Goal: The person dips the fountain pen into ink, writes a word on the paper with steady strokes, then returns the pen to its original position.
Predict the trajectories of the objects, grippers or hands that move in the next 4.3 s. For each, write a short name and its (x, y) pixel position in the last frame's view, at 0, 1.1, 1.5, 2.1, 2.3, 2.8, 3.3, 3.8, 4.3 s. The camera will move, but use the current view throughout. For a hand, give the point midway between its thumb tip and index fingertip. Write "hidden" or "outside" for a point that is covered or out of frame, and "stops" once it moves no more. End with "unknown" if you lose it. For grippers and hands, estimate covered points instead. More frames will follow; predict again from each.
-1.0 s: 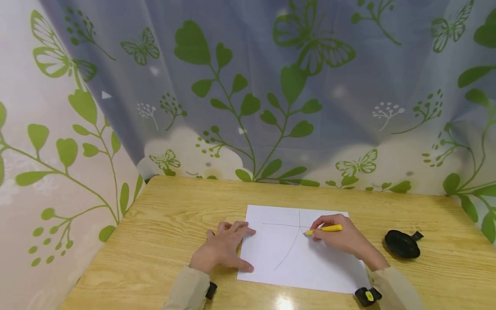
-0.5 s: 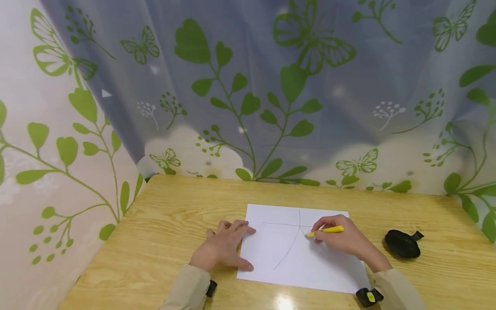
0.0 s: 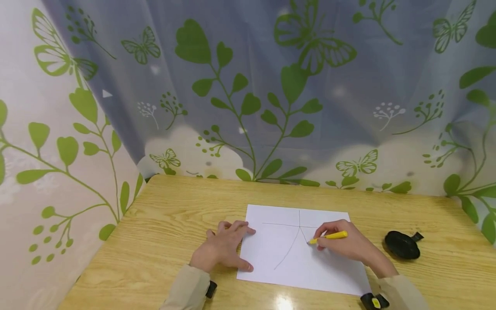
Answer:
yellow fountain pen: (329, 238) (338, 249) (342, 253) (347, 257) (348, 259) (350, 260) (364, 243) (390, 228) (437, 238)
right hand: (311, 235) (320, 247) (324, 251) (329, 257) (331, 259) (333, 260) (342, 237) (377, 221) (422, 229)

